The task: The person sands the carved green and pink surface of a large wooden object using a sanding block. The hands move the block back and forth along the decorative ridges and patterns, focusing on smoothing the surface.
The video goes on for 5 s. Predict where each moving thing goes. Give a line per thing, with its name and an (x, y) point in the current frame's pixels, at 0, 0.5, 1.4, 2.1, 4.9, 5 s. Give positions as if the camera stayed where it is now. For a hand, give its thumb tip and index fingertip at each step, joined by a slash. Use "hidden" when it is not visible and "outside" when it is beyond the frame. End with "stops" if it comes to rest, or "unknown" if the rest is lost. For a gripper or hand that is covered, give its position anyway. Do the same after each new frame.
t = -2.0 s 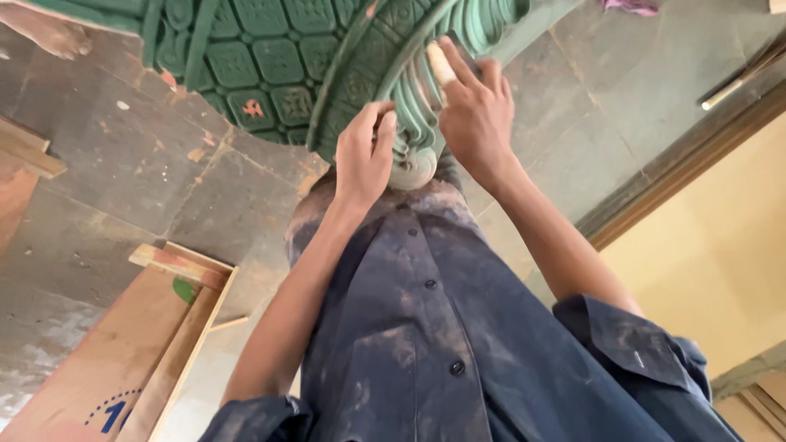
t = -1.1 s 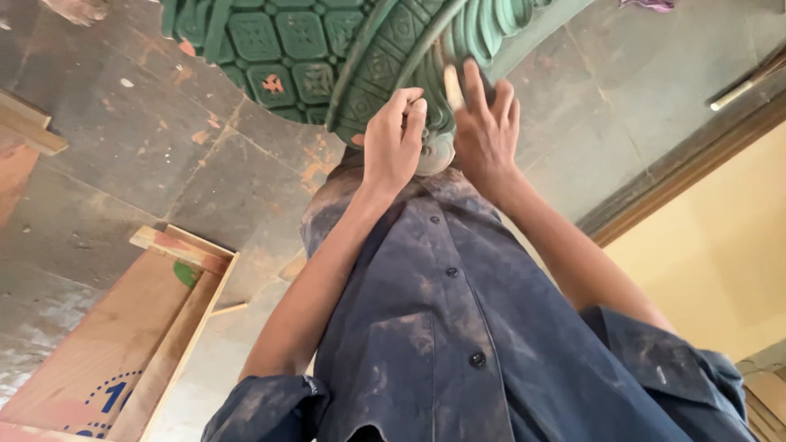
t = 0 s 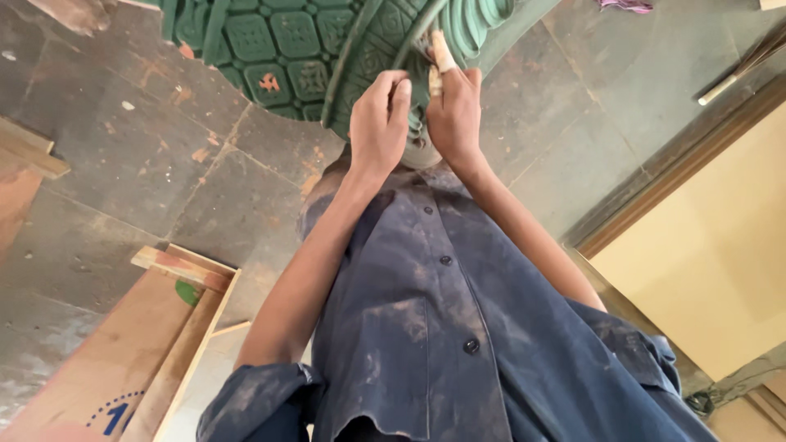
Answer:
folded dark grey sandpaper: (424, 50) outside outside (537, 70) hidden hidden
left hand: (405, 83)/(406, 81) (469, 86)/(458, 63) (463, 71)/(440, 61) (516, 55)/(514, 45) outside unknown
right hand: (435, 81)/(439, 43) (532, 5)/outside (512, 34)/outside (549, 58)/(523, 46) unknown

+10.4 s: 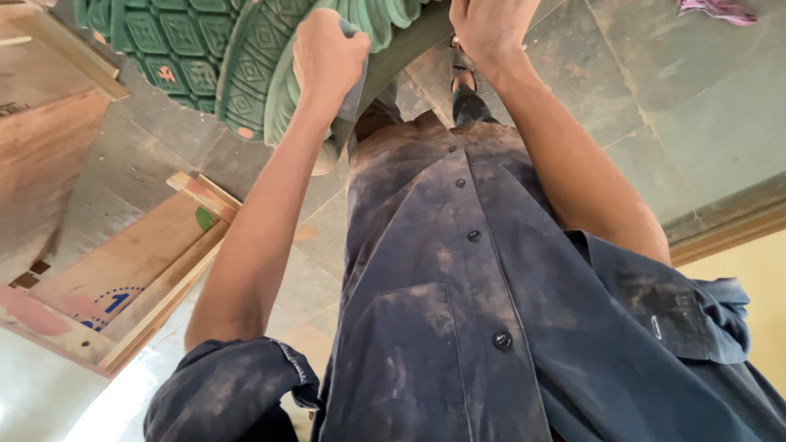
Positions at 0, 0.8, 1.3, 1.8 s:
folded dark grey sandpaper: (354, 55) (363, 79) (369, 22) (392, 10)
left hand: (361, 35)/(343, 41) (361, 38)/(342, 43) (383, 23)/(366, 26) (406, 8)/(380, 15)

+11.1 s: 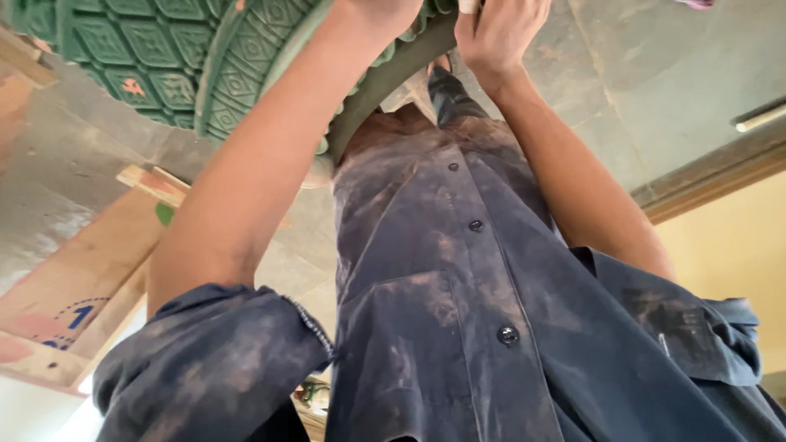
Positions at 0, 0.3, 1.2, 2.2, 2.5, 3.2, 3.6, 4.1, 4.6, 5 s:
folded dark grey sandpaper: hidden hidden (320, 78) hidden hidden outside outside outside outside outside

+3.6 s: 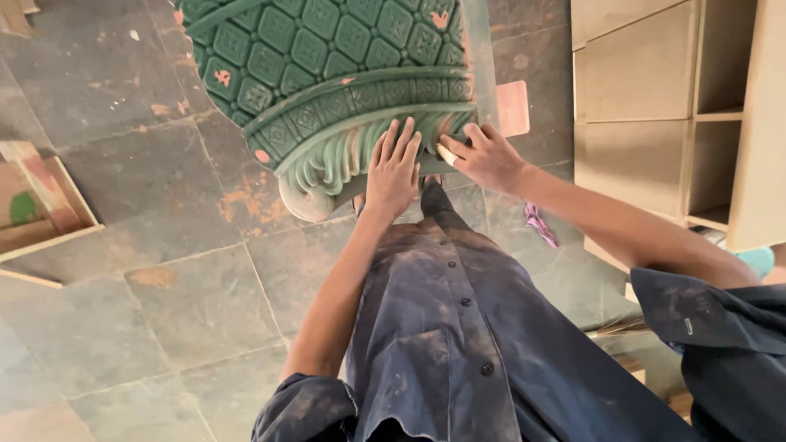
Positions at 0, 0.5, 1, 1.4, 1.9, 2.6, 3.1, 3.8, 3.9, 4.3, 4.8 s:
folded dark grey sandpaper: (458, 135) (471, 110) (464, 121) (459, 138) (454, 140) (470, 108) (465, 125) (460, 124) (459, 124) (458, 120) (471, 109)
right hand: (465, 166)/(446, 152) (468, 141)/(452, 120) (466, 152)/(454, 138) (466, 154)/(459, 139) (463, 154)/(452, 138) (476, 142)/(463, 134) (470, 146)/(468, 136) (457, 141)/(440, 128) (466, 149)/(448, 133) (467, 142)/(450, 132) (474, 149)/(465, 136)

